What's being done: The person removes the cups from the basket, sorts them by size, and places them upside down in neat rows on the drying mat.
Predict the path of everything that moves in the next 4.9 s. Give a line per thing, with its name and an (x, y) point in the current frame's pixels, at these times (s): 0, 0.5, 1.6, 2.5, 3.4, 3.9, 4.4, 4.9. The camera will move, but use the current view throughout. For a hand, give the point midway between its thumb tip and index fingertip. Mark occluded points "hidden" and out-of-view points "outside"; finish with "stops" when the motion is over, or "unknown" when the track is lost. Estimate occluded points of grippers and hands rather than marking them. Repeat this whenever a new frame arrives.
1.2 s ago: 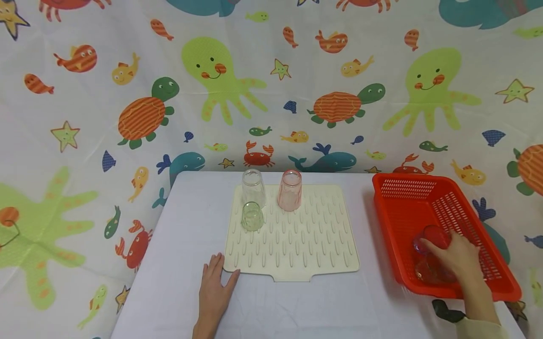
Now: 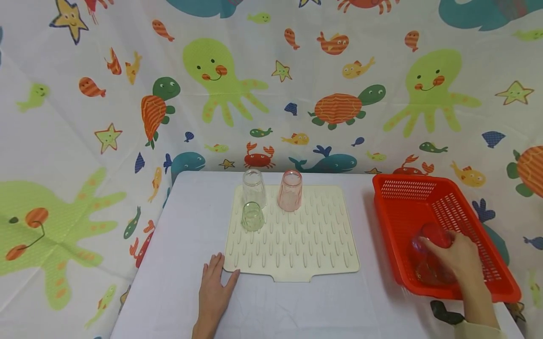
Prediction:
blue translucent cup: (430, 238) (433, 231) (420, 222) (367, 223) (344, 232) (334, 238) (326, 244) (312, 254)
right hand: (435, 236) (438, 229) (422, 221) (364, 223) (339, 234) (328, 241) (319, 247) (305, 258)

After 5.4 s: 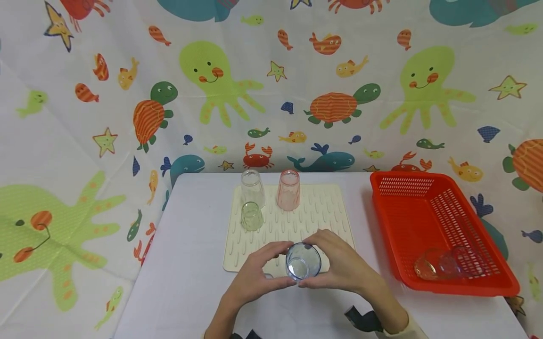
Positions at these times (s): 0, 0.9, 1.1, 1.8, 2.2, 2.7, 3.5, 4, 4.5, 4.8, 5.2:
blue translucent cup: (303, 262) (300, 269) (299, 268) (299, 259) (297, 256) (290, 253) (293, 257) (293, 251) (301, 229) (297, 222) (293, 218)
left hand: (291, 264) (296, 272) (294, 270) (294, 260) (292, 256) (283, 254) (275, 265) (274, 263) (252, 266) (237, 266) (228, 265)
right hand: (294, 266) (292, 275) (291, 273) (290, 269) (285, 266) (290, 263) (297, 254) (297, 246) (300, 223) (294, 215) (288, 212)

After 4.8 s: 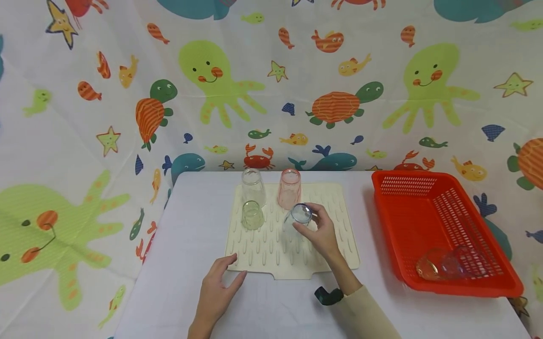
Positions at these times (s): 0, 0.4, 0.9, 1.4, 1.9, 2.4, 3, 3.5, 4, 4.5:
right hand: (295, 215) (289, 211) (286, 211) (285, 212) (286, 212) (287, 211) (295, 207) (304, 204) (315, 204) (331, 205)

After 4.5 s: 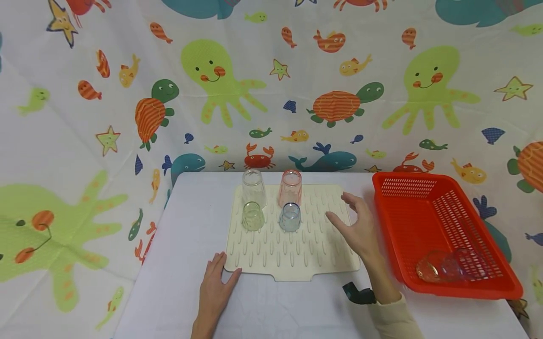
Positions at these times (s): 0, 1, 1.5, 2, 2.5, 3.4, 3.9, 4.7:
yellow-green translucent cup: (430, 267) (430, 267) (430, 267) (430, 267) (430, 267) (432, 263) (433, 263) (422, 257)
right hand: (331, 205) (377, 212) (403, 220) (424, 231) (432, 242) (431, 263) (433, 266) (426, 260)

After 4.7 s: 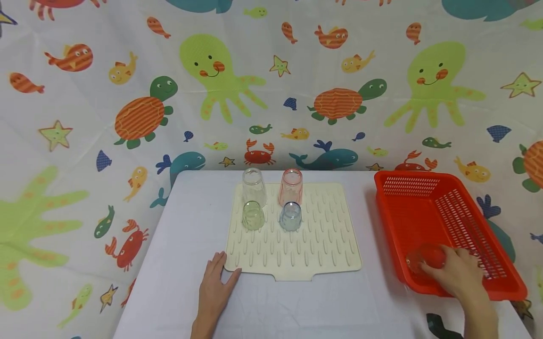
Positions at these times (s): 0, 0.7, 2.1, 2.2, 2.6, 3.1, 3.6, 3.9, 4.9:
yellow-green translucent cup: (425, 259) (426, 261) (386, 239) (380, 239) (357, 242) (332, 247) (322, 251) (315, 255) (303, 268)
right hand: (429, 260) (428, 260) (381, 236) (375, 236) (350, 240) (325, 246) (313, 251) (307, 254) (292, 270)

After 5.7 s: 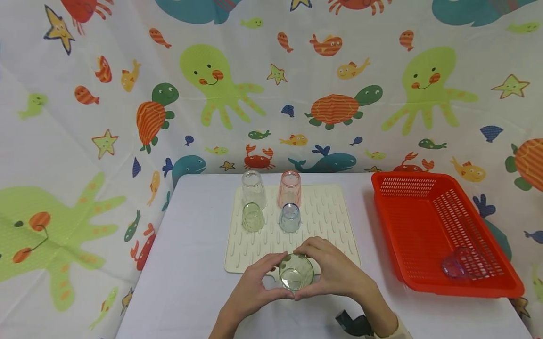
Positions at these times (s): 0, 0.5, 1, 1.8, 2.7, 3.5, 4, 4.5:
yellow-green translucent cup: (296, 272) (294, 273) (292, 271) (290, 266) (287, 265) (292, 272) (289, 270) (286, 268)
left hand: (288, 276) (288, 275) (288, 275) (285, 269) (282, 267) (277, 280) (280, 282) (261, 277)
right hand: (287, 279) (287, 277) (287, 274) (283, 277) (287, 276) (298, 270) (293, 266) (281, 264)

